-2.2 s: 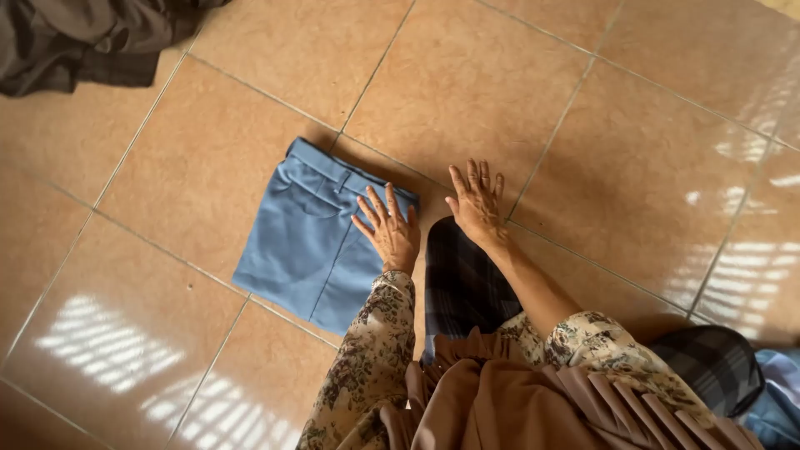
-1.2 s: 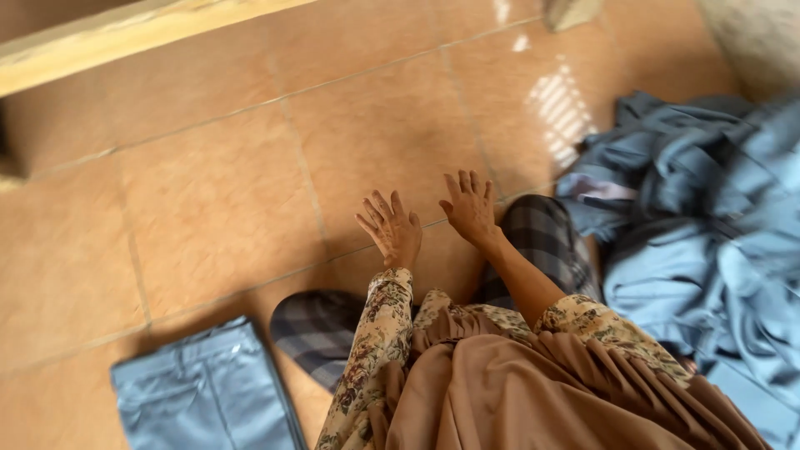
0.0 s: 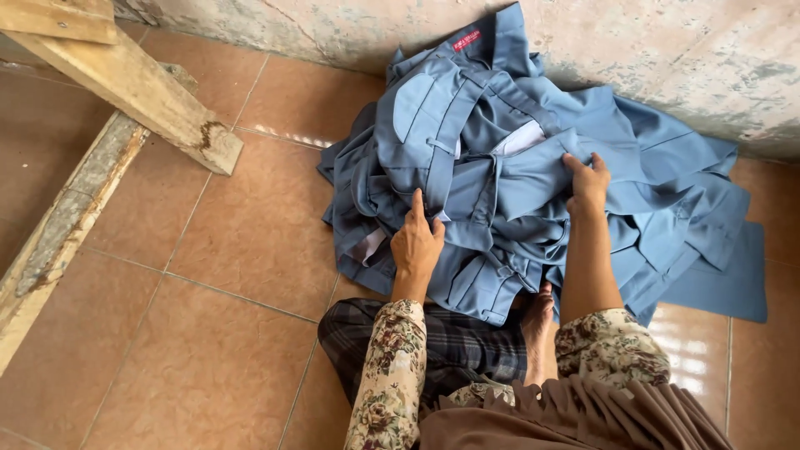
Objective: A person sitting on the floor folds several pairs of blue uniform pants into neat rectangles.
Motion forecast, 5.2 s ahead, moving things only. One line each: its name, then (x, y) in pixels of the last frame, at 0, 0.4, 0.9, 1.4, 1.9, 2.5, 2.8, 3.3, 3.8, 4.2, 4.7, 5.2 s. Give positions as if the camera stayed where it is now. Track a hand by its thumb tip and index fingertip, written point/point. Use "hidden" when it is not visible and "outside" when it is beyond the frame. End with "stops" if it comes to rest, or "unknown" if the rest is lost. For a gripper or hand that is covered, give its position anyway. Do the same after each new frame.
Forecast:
blue uniform pants: (500, 156) (484, 137) (498, 158) (469, 185) (457, 197) (432, 195) (421, 207) (339, 253) (253, 370) (255, 366) outside outside
left hand: (436, 220)/(417, 191) (379, 209)/(375, 200) (300, 279)/(299, 264) (260, 294)/(257, 280) (269, 325)/(264, 315) (263, 305)/(285, 302) (231, 332)/(253, 322) outside outside outside outside (292, 442)/(273, 437)
right hand: (567, 153)/(597, 151) (505, 58)/(523, 20) (338, 209)/(325, 197) (310, 277)/(295, 273) (309, 329)/(285, 304) (354, 303)/(326, 291) (385, 285)/(355, 261) (309, 346)/(279, 350) (295, 430)/(283, 435) (293, 421)/(281, 428) (312, 412)/(285, 424) (308, 273)/(301, 264)

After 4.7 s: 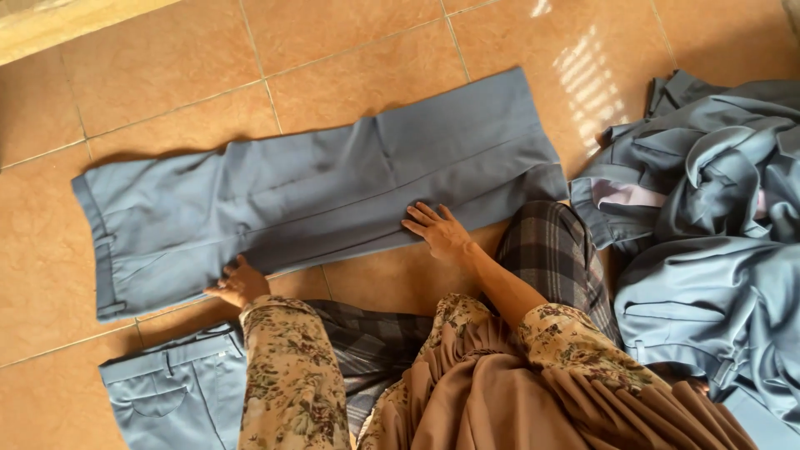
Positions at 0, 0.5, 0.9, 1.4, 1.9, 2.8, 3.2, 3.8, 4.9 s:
blue uniform pants: (331, 194) (328, 196) (323, 192) (330, 203) (331, 207) (325, 207) (333, 201) (329, 170) (347, 201)
left hand: (241, 271)/(239, 255) (387, 234)/(382, 217) (372, 219)/(372, 218) (372, 256)/(372, 253) (385, 263)/(379, 255) (369, 260)/(368, 253) (363, 250)/(364, 244) (303, 224)/(299, 211) (388, 258)/(386, 257)
right hand: (428, 237)/(406, 222) (530, 145)/(535, 132) (522, 144)/(534, 135) (550, 182)/(557, 178) (521, 153)/(540, 129) (546, 198)/(559, 193) (550, 188)/(560, 193) (574, 71)/(573, 74) (558, 169)/(565, 163)

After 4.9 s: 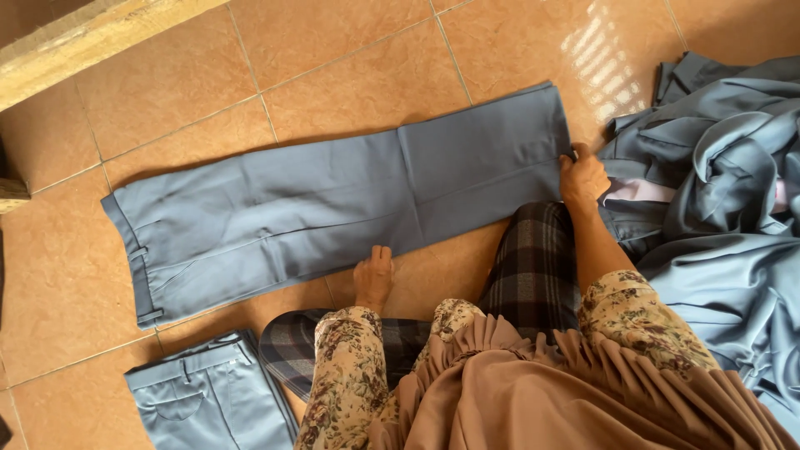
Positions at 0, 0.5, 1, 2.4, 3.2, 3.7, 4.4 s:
blue uniform pants: (344, 202) (339, 202) (348, 207) (317, 215) (392, 198) (383, 209) (323, 263)
left hand: (388, 258)/(386, 258) (386, 259)/(384, 258) (392, 267)/(401, 229) (377, 271)/(351, 242) (335, 241)/(352, 228) (335, 260)/(307, 256) (315, 295)/(302, 274)
right hand: (564, 157)/(572, 149) (547, 152)/(572, 138) (580, 144)/(573, 142) (466, 201)/(477, 183) (339, 255)/(336, 210) (415, 302)/(409, 253) (407, 293)/(387, 268)

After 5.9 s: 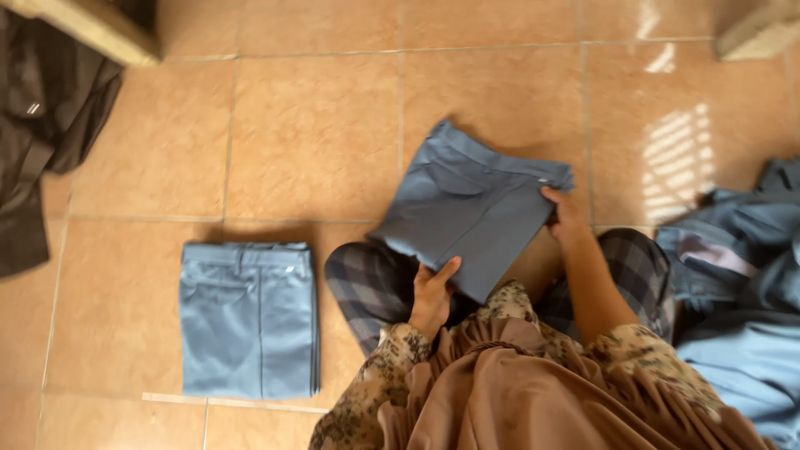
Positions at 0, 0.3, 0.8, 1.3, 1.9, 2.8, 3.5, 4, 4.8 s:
blue uniform pants: (472, 210) (430, 186) (236, 308) (254, 300) (251, 317) (251, 317) (251, 317) hidden hidden
left hand: (462, 258)/(439, 243) (387, 249)/(379, 232) (262, 376)/(239, 375) (289, 368)/(264, 380) (264, 303)/(224, 304) (417, 198)/(393, 173) (579, 215)/(583, 181) (699, 327)/(743, 307) outside
right hand: (536, 179)/(550, 184) (493, 129)/(496, 113) (275, 246)/(293, 224) (292, 262)/(308, 238) (293, 276)/(270, 252) (441, 192)/(444, 159) (615, 213)/(650, 188) (755, 361)/outside (795, 410)/outside

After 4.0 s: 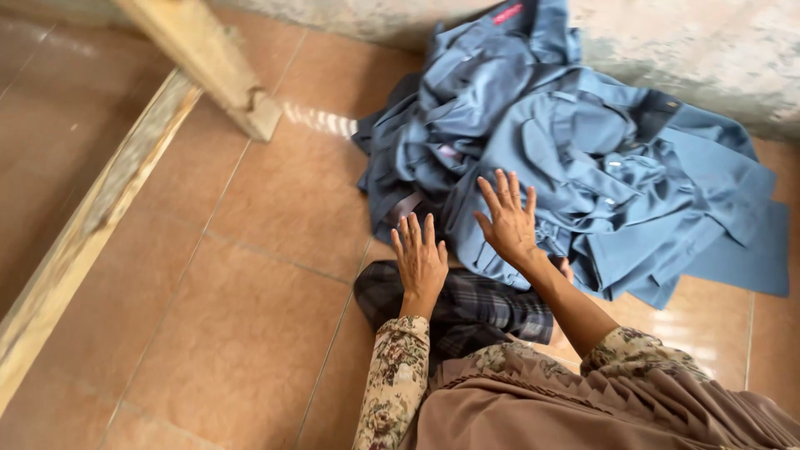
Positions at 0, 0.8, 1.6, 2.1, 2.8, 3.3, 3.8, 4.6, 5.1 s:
blue uniform pants: (575, 169) (559, 160) (557, 167) (544, 167) (499, 196) (465, 200) (484, 217) (483, 216) (488, 227)
left hand: (442, 244)/(428, 216) (505, 199)/(475, 169) (466, 204)/(455, 180) (473, 194)/(463, 183) (331, 254)/(304, 259) (321, 265)/(310, 256) (334, 305)/(337, 300) (378, 266)/(369, 243) (343, 258)/(344, 260)
right hand: (476, 215)/(482, 179) (508, 211)/(523, 189) (681, 168)/(658, 156) (595, 103)/(612, 114) (373, 225)/(375, 222) (353, 168)/(358, 164) (384, 310)/(368, 293) (424, 319)/(413, 311) (428, 339)/(409, 334)

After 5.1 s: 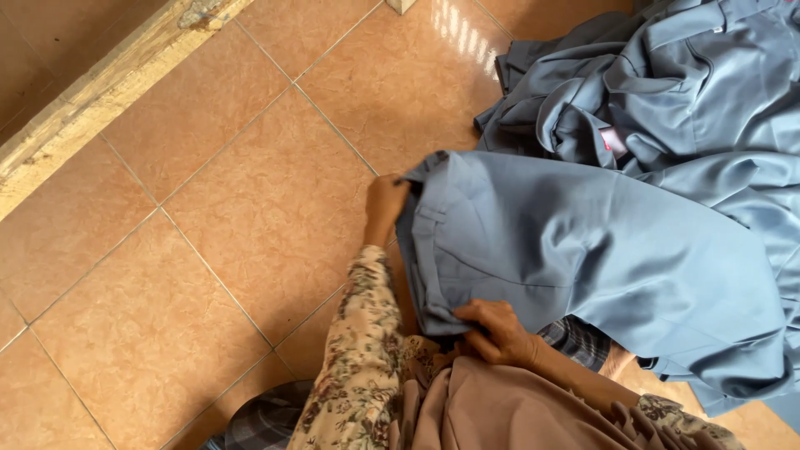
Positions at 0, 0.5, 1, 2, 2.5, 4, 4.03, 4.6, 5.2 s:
blue uniform pants: (606, 256) (571, 274) (480, 267) (362, 266) (352, 266) (258, 328) (258, 329) (235, 339) (263, 317)
left hand: (406, 184)/(404, 185) (375, 266)/(405, 263) (292, 241)/(315, 246) (218, 368)/(239, 361) (291, 300)/(304, 314) (324, 324)/(338, 328) (324, 324)/(339, 328) (248, 318)/(259, 307) (312, 334)/(321, 335)
right hand: (468, 327)/(453, 314) (402, 282)/(395, 272) (417, 288)/(398, 265) (337, 315)/(321, 302) (343, 320)/(312, 303) (381, 256)/(358, 228) (382, 256)/(359, 225) (355, 233)/(358, 228) (430, 216)/(437, 219)

